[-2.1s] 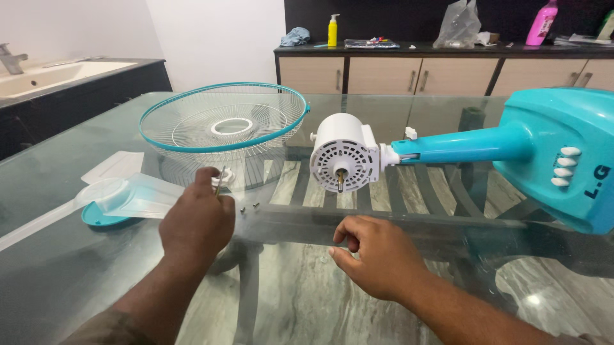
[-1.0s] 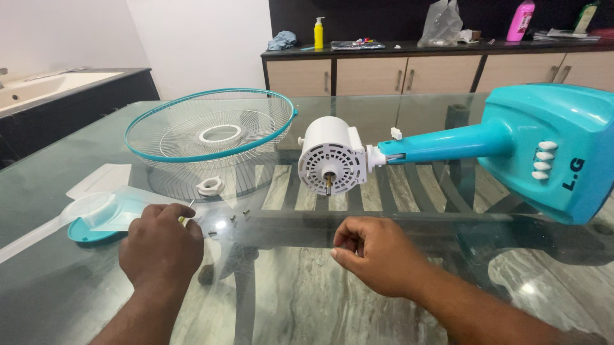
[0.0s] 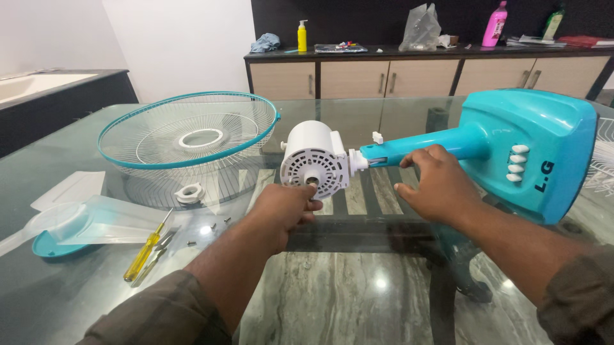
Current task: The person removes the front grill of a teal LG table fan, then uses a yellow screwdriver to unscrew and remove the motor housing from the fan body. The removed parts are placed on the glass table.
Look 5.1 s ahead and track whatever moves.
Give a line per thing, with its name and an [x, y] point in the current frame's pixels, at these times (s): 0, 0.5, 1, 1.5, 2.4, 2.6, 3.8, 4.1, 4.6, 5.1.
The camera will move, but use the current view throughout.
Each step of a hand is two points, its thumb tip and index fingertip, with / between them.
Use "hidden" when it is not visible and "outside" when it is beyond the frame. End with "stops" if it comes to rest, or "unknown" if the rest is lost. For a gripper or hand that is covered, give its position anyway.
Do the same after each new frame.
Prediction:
teal table fan body with white motor: [430, 145] [432, 144] [439, 145] [434, 146] [429, 156] [427, 154] [421, 155] [433, 142] [441, 143] [442, 139]
left hand: [314, 185]/[315, 193] [325, 194]/[292, 185] [327, 206]/[281, 156] [327, 212]/[281, 158] [331, 208]/[281, 157] [335, 208]/[282, 156] [323, 219]/[280, 154] [329, 213]/[282, 161] [322, 213]/[278, 157] [322, 193]/[296, 133]
right hand: [399, 191]/[407, 167] [378, 158]/[393, 141] [378, 147]/[385, 141] [380, 145]/[384, 143] [377, 143]/[373, 140] [376, 144]/[372, 140] [376, 144]/[373, 140] [370, 145]/[389, 140] [380, 144]/[380, 143] [379, 148]/[371, 141]

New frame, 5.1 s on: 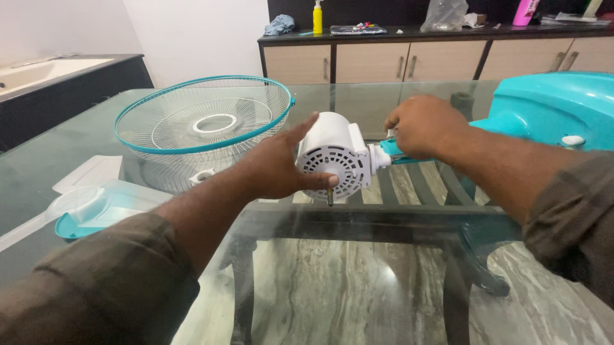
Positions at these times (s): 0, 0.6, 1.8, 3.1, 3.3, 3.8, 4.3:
teal table fan body with white motor: [472, 129] [484, 129] stops
left hand: [338, 186]/[311, 122] [313, 161]/[324, 135] [314, 162]/[325, 137] [315, 164]/[325, 137] [315, 163]/[325, 137] [314, 161]/[323, 134] [311, 158]/[321, 134]
right hand: [399, 137]/[391, 130] [392, 133]/[407, 121] [419, 129]/[396, 115] [405, 139]/[393, 135] [417, 138]/[397, 137] [402, 133]/[402, 120] [400, 136]/[405, 123]

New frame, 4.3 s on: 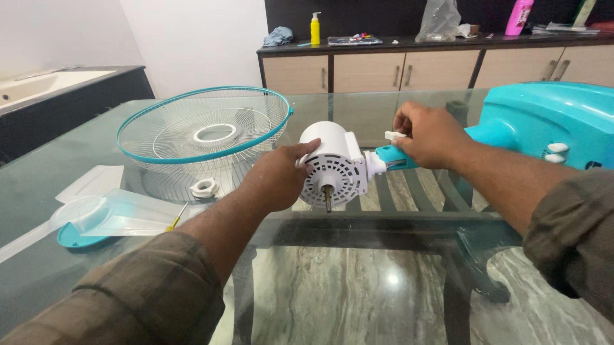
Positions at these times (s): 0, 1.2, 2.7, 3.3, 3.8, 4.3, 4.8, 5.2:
right hand: [394, 144]/[399, 132] [400, 138]/[385, 126] [383, 148]/[393, 142] [387, 149]/[390, 138] [404, 141]/[396, 128] [395, 145]/[389, 138] [392, 135]/[399, 128] [400, 136]/[390, 129]

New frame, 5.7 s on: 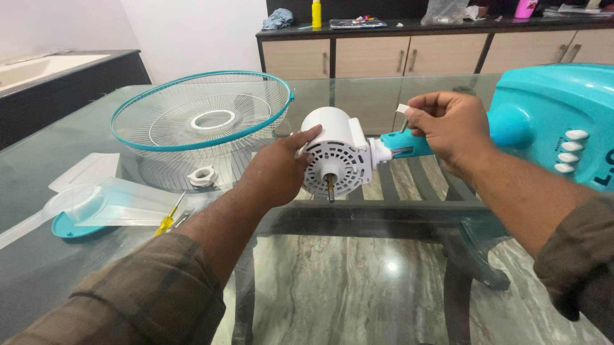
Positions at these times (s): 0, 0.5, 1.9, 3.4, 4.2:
white wing screw: [406, 114] [378, 179] hidden [211, 194] [211, 194]
teal table fan body with white motor: [490, 127] [456, 132] stops
left hand: [308, 158]/[318, 132] [304, 189]/[279, 150] [214, 198]/[215, 196] [337, 208]/[305, 150] [338, 201]/[322, 128]
right hand: [408, 116]/[409, 110] [383, 178]/[385, 173] [344, 229]/[346, 214] [398, 215]/[406, 202] [579, 139]/outside

